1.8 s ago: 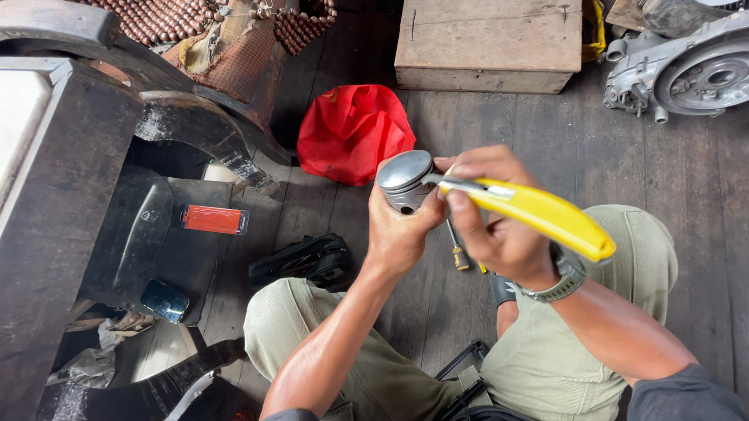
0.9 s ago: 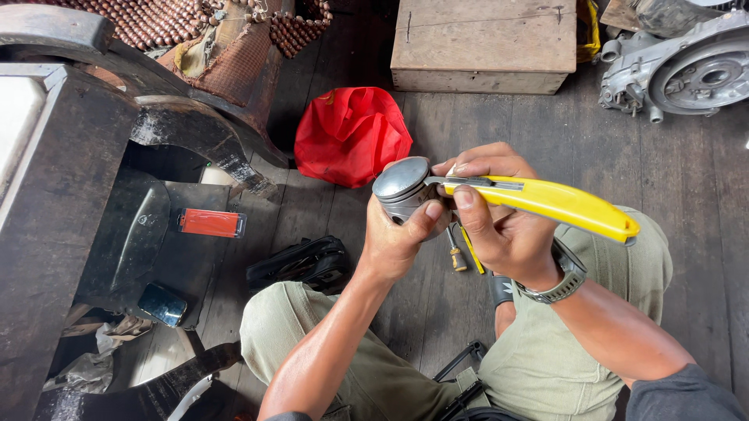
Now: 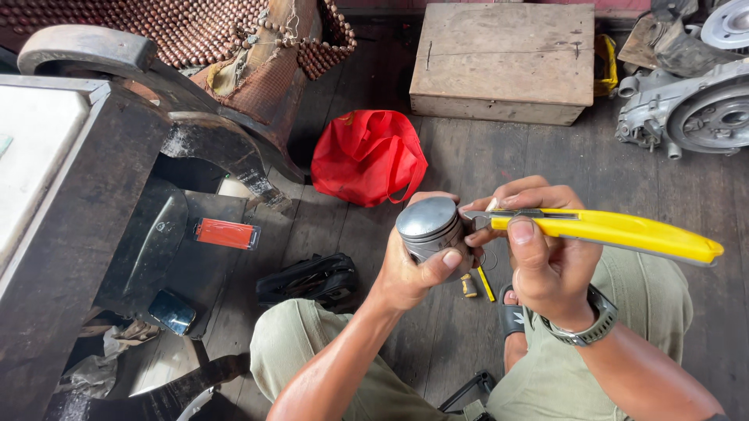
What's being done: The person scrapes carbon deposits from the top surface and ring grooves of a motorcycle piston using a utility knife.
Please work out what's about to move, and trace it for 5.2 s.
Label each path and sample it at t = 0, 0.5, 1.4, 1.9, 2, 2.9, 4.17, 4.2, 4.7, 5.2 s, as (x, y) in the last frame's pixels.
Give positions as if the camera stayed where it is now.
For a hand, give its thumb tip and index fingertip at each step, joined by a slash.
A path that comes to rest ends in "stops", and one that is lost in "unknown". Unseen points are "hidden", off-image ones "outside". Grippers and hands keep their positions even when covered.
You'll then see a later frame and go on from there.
silver metal piston: (433, 232) (432, 212) (417, 225) (419, 225) (418, 225) (420, 225) (421, 224) (421, 224) (421, 224) (423, 215)
large yellow utility knife: (597, 228) (593, 213) (548, 233) (550, 245) (551, 246) (542, 256) (542, 266) (539, 269) (546, 257) (544, 252)
left hand: (455, 258)/(453, 207) (466, 236)/(433, 177) (459, 242)/(428, 197) (457, 245)/(431, 200) (458, 245)/(428, 199) (461, 246)/(427, 198) (457, 249)/(427, 198) (455, 252)/(427, 199) (462, 242)/(421, 197) (465, 234)/(427, 184)
right hand: (517, 221)/(511, 207) (524, 203)/(530, 178) (483, 226)/(491, 209) (480, 238)/(486, 225) (485, 237)/(492, 220) (479, 241)/(491, 224) (475, 252)/(489, 237) (473, 255)/(487, 240) (484, 242)/(495, 225) (482, 238)/(496, 220)

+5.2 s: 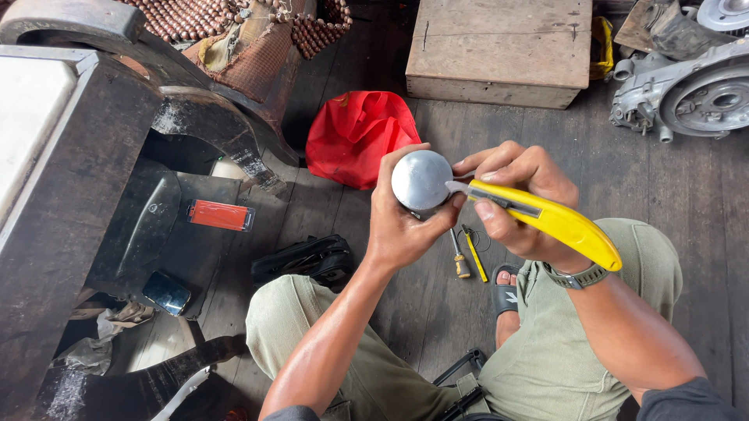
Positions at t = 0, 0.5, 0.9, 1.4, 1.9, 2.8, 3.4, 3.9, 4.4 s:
silver metal piston: (421, 182) (418, 184) (415, 183) (415, 182) (413, 181) (409, 184) (414, 190) stops
large yellow utility knife: (541, 214) (537, 221) (531, 218) (529, 221) (525, 229) (525, 226) (523, 241) (532, 234) (538, 221)
left hand: (463, 201)/(425, 151) (456, 205)/(415, 160) (452, 201)/(410, 154) (448, 202)/(405, 156) (447, 202)/(410, 149) (443, 205)/(407, 156) (449, 212)/(414, 157) (448, 211)/(421, 162) (452, 213)/(424, 164)
right hand: (480, 203)/(494, 184) (473, 211)/(487, 193) (469, 210)/(479, 190) (464, 212)/(477, 189) (458, 218)/(471, 197) (462, 217)/(474, 196) (451, 230)/(465, 210) (464, 221)/(478, 201) (476, 211)/(491, 192)

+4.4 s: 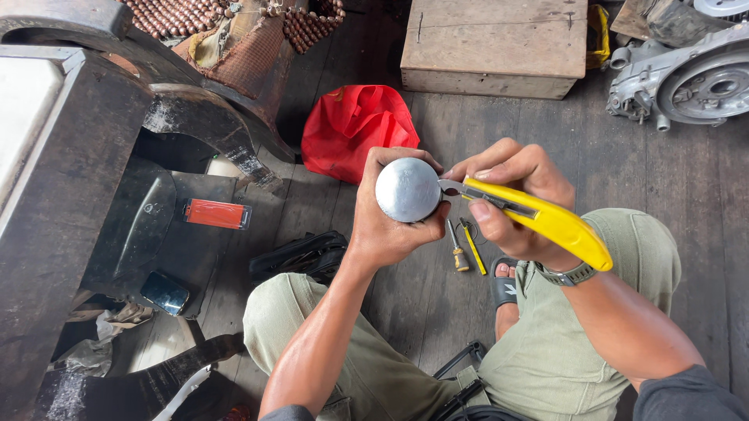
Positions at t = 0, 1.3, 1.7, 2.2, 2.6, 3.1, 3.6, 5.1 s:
silver metal piston: (407, 189) (421, 196) (424, 194) (420, 188) (422, 186) (419, 185) (418, 185) (388, 178)
large yellow utility knife: (534, 213) (550, 208) (540, 224) (510, 240) (519, 229) (512, 233) (512, 233) (452, 252)
left hand: (447, 207)/(417, 157) (369, 166)/(438, 160) (386, 167)/(428, 153) (390, 163)/(426, 148) (392, 160)/(423, 148) (391, 158)/(418, 149) (392, 165)/(420, 143) (365, 163)/(385, 142)
right hand: (472, 204)/(485, 184) (473, 194)/(486, 188) (463, 203)/(481, 196) (438, 216)/(458, 206) (454, 202)/(471, 195) (446, 207)/(463, 199) (447, 207)/(465, 198) (410, 223)/(427, 206)

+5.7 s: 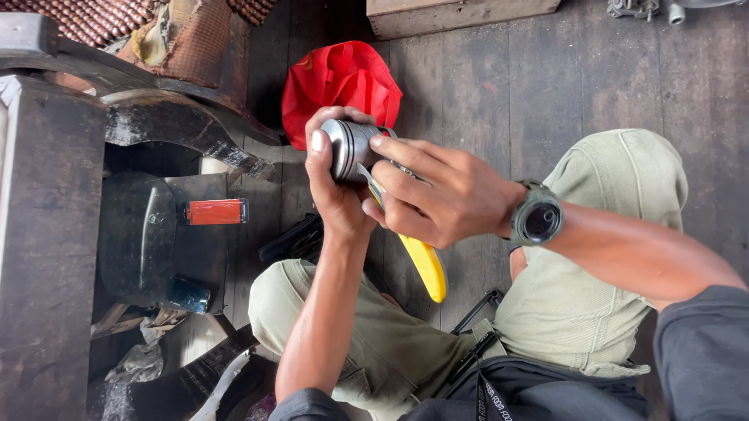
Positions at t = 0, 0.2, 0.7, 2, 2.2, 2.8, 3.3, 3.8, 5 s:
silver metal piston: (355, 151) (351, 143) (362, 139) (374, 139) stops
large yellow utility knife: (412, 240) (407, 233) (414, 206) (432, 211) (433, 208) (432, 214) (436, 212) (441, 208) (439, 219)
left hand: (322, 144)/(343, 117) (319, 139)/(332, 108) (329, 127)/(339, 111) (343, 124)/(352, 111) (348, 125)/(354, 112) (353, 131)/(348, 117) stops
right hand: (369, 211)/(395, 198) (358, 198)/(383, 184) (372, 175)/(389, 159) (382, 185)/(398, 171) (385, 186)/(400, 165) (385, 196)/(402, 167) (384, 194)/(401, 168) (387, 191)/(406, 166) (386, 196)/(406, 174)

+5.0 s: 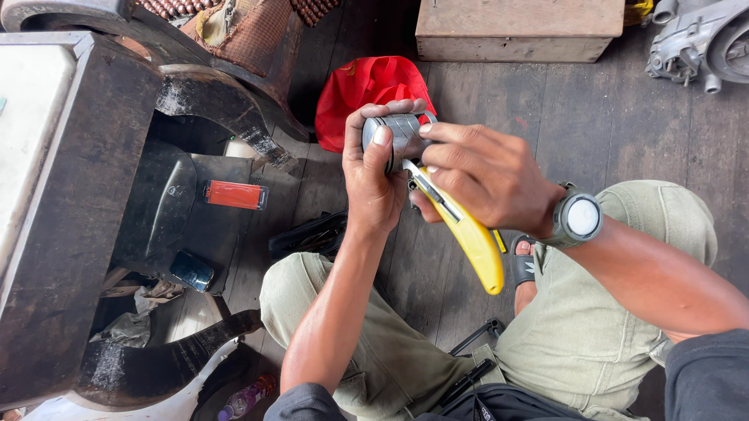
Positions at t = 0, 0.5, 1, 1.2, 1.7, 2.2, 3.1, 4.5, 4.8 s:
large yellow utility knife: (461, 221) (466, 216) (471, 210) (473, 210) (477, 207) (478, 201) (477, 206) (486, 190) (486, 195)
right hand: (410, 194)/(432, 174) (411, 189)/(430, 172) (414, 181)/(433, 167) (417, 180)/(436, 167) (418, 179)/(437, 166) (414, 176)/(436, 162) (414, 178)/(436, 166) (423, 165)/(447, 153) (421, 171)/(442, 160)

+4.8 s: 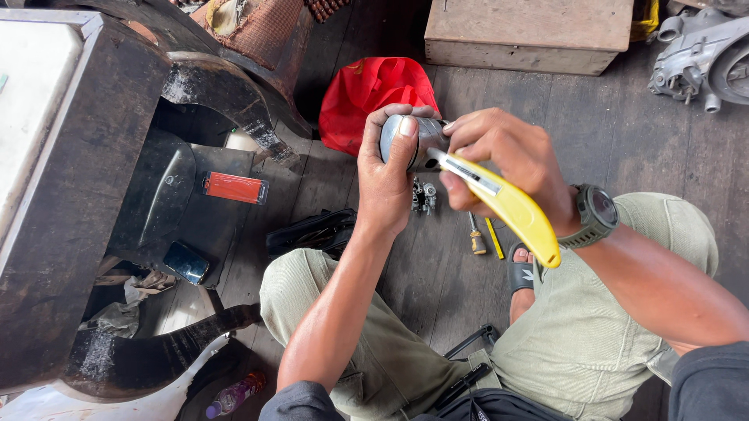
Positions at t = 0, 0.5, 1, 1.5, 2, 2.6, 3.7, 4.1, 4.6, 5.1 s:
large yellow utility knife: (504, 199) (504, 203) (500, 204) (505, 202) (510, 199) (504, 198) (487, 208) (497, 203) (494, 204) (490, 203)

